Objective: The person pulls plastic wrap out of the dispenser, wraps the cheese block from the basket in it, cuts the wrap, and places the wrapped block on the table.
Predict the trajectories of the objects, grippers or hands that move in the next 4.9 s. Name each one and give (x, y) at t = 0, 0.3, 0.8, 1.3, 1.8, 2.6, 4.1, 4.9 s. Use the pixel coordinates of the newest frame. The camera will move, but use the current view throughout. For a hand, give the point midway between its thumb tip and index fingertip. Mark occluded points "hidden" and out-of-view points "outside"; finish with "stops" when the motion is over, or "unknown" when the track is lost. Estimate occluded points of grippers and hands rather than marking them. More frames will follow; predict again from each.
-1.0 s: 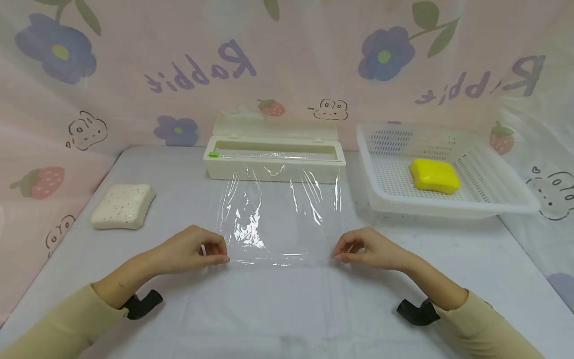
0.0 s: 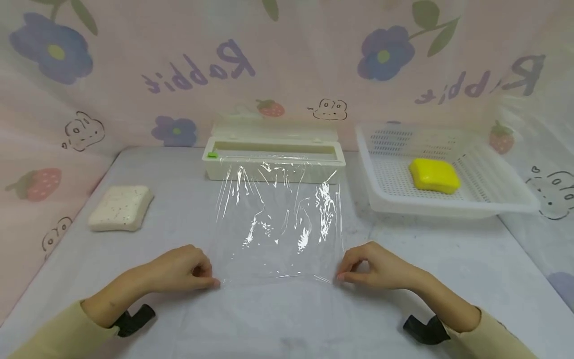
yellow cheese block: (435, 175) (435, 175) (435, 175) (435, 175) (435, 175) (435, 175) (430, 174) (398, 141)
left hand: (209, 290) (210, 282) (213, 247) (217, 257) (217, 259) (220, 263) (221, 260) (219, 255)
right hand: (343, 284) (345, 273) (341, 266) (351, 244) (396, 191) (441, 154) (442, 175) (407, 137)

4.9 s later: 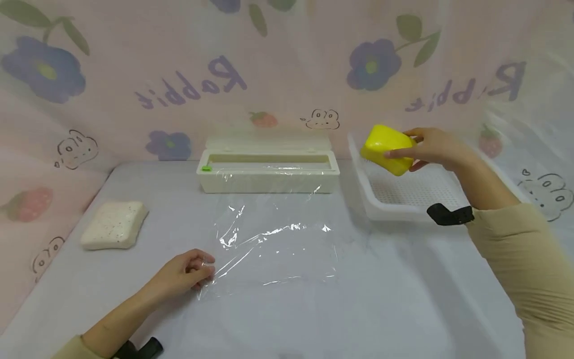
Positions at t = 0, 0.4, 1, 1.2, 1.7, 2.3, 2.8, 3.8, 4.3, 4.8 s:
yellow cheese block: (388, 150) (345, 170) (302, 203) (289, 215) (271, 225) (272, 231) stops
clear plastic wrap sheet: (271, 236) (272, 237) (269, 235) (269, 237) (270, 240) (271, 240) (271, 240) (270, 239) (270, 233) (270, 223)
left hand: (215, 268) (215, 268) (217, 265) (217, 264) (216, 264) (215, 268) (209, 275) (208, 297) (202, 281) (207, 239)
right hand: (398, 145) (355, 166) (309, 201) (295, 212) (276, 222) (277, 229) (286, 228) (336, 284) (345, 266) (338, 236)

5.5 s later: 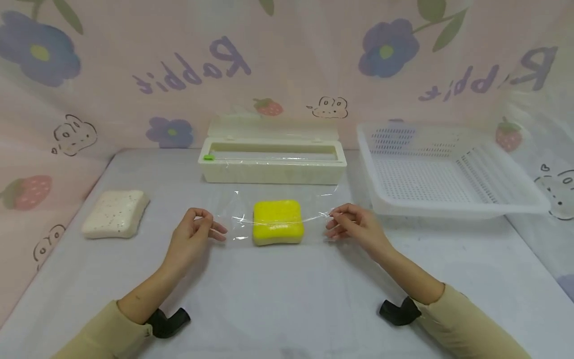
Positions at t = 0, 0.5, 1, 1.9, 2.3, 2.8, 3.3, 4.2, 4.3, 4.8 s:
yellow cheese block: (278, 221) (278, 221) (278, 221) (278, 221) (276, 225) (276, 221) (274, 202) (275, 188) stops
clear plastic wrap sheet: (276, 215) (275, 219) (275, 220) (277, 220) (276, 218) (275, 213) (274, 199) (276, 188) stops
left hand: (212, 218) (215, 229) (212, 239) (250, 248) (261, 243) (261, 226) (257, 203) (254, 183) (254, 183) (246, 192)
right hand: (335, 218) (332, 232) (335, 235) (303, 244) (291, 237) (292, 220) (293, 195) (299, 181) (299, 180) (314, 191)

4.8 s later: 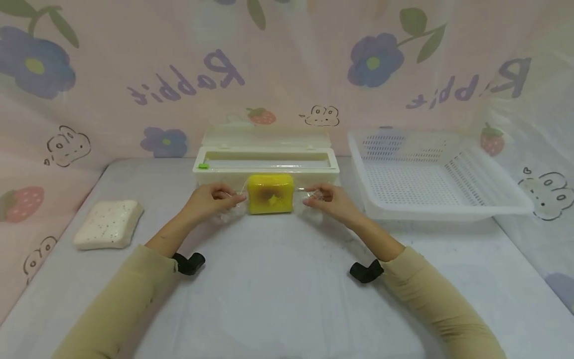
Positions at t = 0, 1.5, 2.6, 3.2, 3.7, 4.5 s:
left hand: (240, 198) (217, 191) (204, 196) (201, 183) (206, 168) (207, 172)
right hand: (307, 197) (317, 191) (329, 188) (334, 174) (303, 172) (210, 162)

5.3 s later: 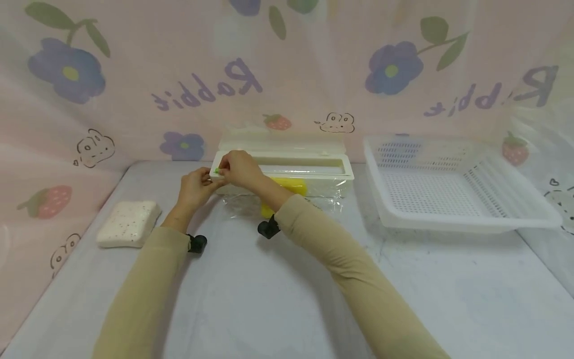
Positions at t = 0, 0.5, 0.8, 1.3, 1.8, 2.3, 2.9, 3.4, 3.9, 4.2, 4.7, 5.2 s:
yellow cheese block: (285, 195) (285, 195) (285, 195) (285, 195) (285, 195) (285, 195) (285, 195) (280, 198) (279, 198) (279, 197) (279, 197) (277, 204)
green slide cutter: (220, 171) (225, 171) (231, 171) (288, 172) (334, 175) (341, 175) (347, 173) stops
left hand: (221, 177) (222, 177) (223, 178) (222, 177) (222, 177) (221, 177) (220, 178) (218, 167) (224, 191) (247, 220) (268, 225) (260, 214)
right hand: (220, 172) (228, 173) (235, 173) (293, 174) (338, 177) (347, 176) (354, 176) (293, 181) (280, 185) (279, 186) (278, 186) (282, 189)

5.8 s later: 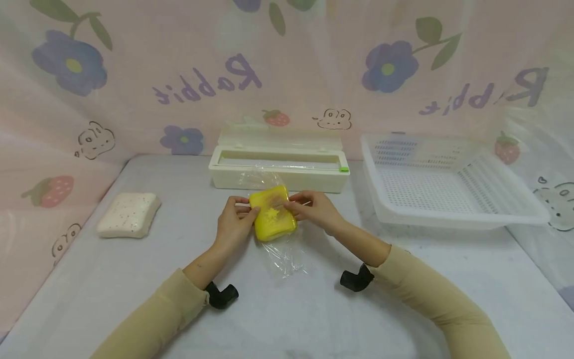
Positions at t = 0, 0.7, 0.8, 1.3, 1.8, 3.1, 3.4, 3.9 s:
yellow cheese block: (273, 212) (281, 230) (281, 230) stops
clear plastic wrap sheet: (274, 221) (282, 242) (283, 242) (282, 242) (282, 244) (282, 250) stops
left hand: (255, 206) (264, 218) (264, 218) (264, 212) (271, 206) (275, 205) (275, 217) (282, 237)
right hand: (289, 204) (300, 227) (300, 226) (301, 210) (290, 206) (289, 203) (292, 217) (290, 230)

